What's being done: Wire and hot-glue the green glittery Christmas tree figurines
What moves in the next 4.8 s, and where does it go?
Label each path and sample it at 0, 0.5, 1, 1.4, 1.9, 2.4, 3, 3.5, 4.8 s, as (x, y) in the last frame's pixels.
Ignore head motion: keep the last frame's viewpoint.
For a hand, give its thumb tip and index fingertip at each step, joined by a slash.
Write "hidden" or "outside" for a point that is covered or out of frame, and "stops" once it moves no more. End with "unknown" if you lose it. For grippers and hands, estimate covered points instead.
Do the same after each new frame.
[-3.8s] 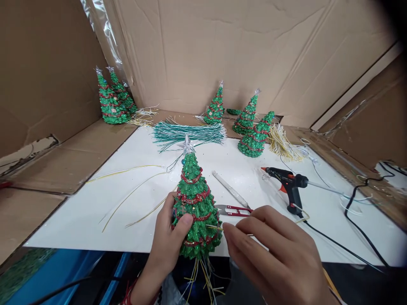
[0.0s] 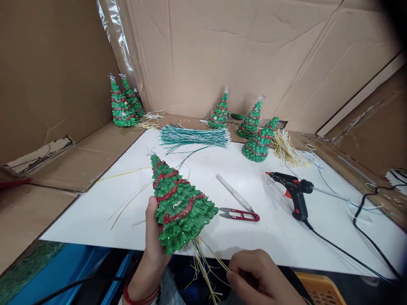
green glittery Christmas tree with silver star: (178, 203) (187, 211) (192, 213) (198, 217) stops
black and orange hot glue gun: (294, 187) (294, 187) (294, 187) (294, 187) (294, 187) (294, 187) (294, 187) (292, 188) (294, 257)
thin gold wire: (215, 256) (198, 220) (203, 222) (210, 227) hidden hidden hidden hidden hidden
left hand: (154, 190)/(178, 187) (170, 196)/(194, 195) (178, 200)/(198, 200) (184, 204)/(202, 202) (179, 204)/(199, 201) (184, 202)/(203, 202) (182, 202)/(201, 203) (186, 204)/(203, 202) (186, 203)/(202, 203)
right hand: (230, 269)/(238, 297) (222, 242)/(218, 228) (211, 223)/(204, 228) (211, 226)/(210, 225) (207, 225)/(205, 236) (214, 223)/(213, 235) (209, 220)/(202, 235) (291, 206)/(293, 209) (268, 245)/(269, 260)

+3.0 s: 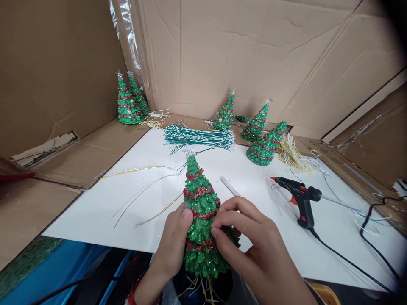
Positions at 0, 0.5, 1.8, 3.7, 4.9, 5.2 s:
black and orange hot glue gun: (300, 193) (300, 194) (308, 269) (290, 240) (307, 270) (302, 270)
left hand: (188, 204)/(206, 205) (192, 206)/(208, 205) (192, 205)/(208, 205) (187, 196)/(193, 185) (220, 258)/(191, 186) (225, 259)/(192, 187)
right hand: (217, 224)/(210, 240) (299, 213)/(300, 216) (277, 253)/(279, 269) (247, 228)/(246, 230) (274, 256)/(303, 278) (277, 260)/(299, 276)

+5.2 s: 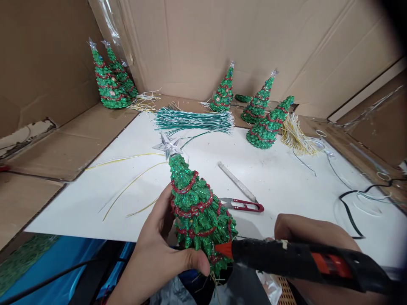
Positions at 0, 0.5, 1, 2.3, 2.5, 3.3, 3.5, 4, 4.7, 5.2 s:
green glittery Christmas tree with silver star: (197, 216) (198, 216) (199, 217) (199, 216) (199, 215) (193, 207) (195, 207) (194, 206) (194, 205) (195, 201)
black and orange hot glue gun: (304, 263) (305, 264) (304, 263) (311, 269) (334, 238) (293, 175) stops
left hand: (216, 258)/(182, 176) (216, 270)/(182, 175) (218, 270)/(184, 176) (217, 268)/(187, 181) (214, 272)/(186, 182) (218, 256)/(175, 181) (222, 256)/(178, 182) (222, 259)/(180, 182) (222, 265)/(183, 176) (214, 252)/(185, 172)
right hand: (274, 248)/(298, 265) (278, 250)/(298, 269) (281, 252)/(297, 270) (288, 265)/(302, 274) (283, 232)/(292, 243) (288, 222)/(295, 219) (240, 253)/(240, 249) (221, 239)/(218, 244) (221, 241)/(211, 241) (223, 244)/(208, 235)

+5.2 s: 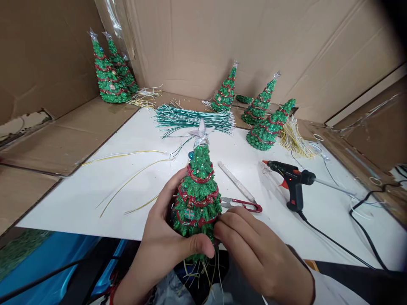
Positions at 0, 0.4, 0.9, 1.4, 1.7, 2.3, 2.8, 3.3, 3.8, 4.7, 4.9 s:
green glittery Christmas tree with silver star: (198, 199) (200, 197) (194, 197) (196, 198) (196, 198) (196, 206) stops
left hand: (218, 250)/(189, 170) (216, 251)/(191, 168) (213, 251)/(184, 169) (215, 253)/(185, 172) (213, 251)/(186, 171) (214, 254)/(197, 182) (209, 246)/(192, 191) (209, 245)/(195, 186) (210, 245)/(196, 189) (210, 243)/(196, 192) (210, 242)/(197, 192)
right hand: (227, 243)/(210, 233) (230, 245)/(209, 238) (217, 225)/(215, 232) (213, 224)/(217, 232) (212, 227)/(219, 229) (210, 232)/(219, 236) (212, 235)/(219, 240) (210, 233)/(223, 237) (210, 233)/(223, 236) (213, 241)/(221, 243) (213, 241)/(221, 243)

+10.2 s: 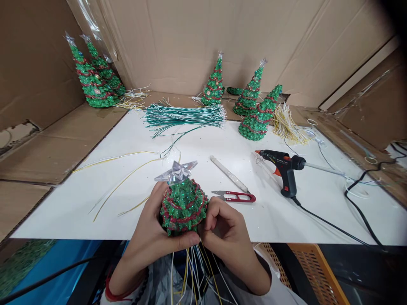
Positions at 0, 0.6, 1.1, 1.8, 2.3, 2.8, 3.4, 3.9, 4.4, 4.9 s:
left hand: (199, 232)/(187, 189) (200, 234)/(187, 189) (201, 234)/(188, 190) (202, 233)/(188, 191) (201, 233)/(188, 191) (200, 233)/(188, 190) (201, 234)/(188, 192) (199, 234)/(186, 190) (198, 234)/(184, 194) (199, 235)/(182, 197)
right hand: (204, 234)/(210, 236) (204, 234)/(211, 236) (204, 234)/(210, 235) (205, 233)/(210, 234) (204, 233)/(210, 236) (204, 233)/(210, 234) (202, 231)/(211, 233) (206, 223)/(213, 225) (203, 232)/(207, 233) (204, 231)/(203, 244)

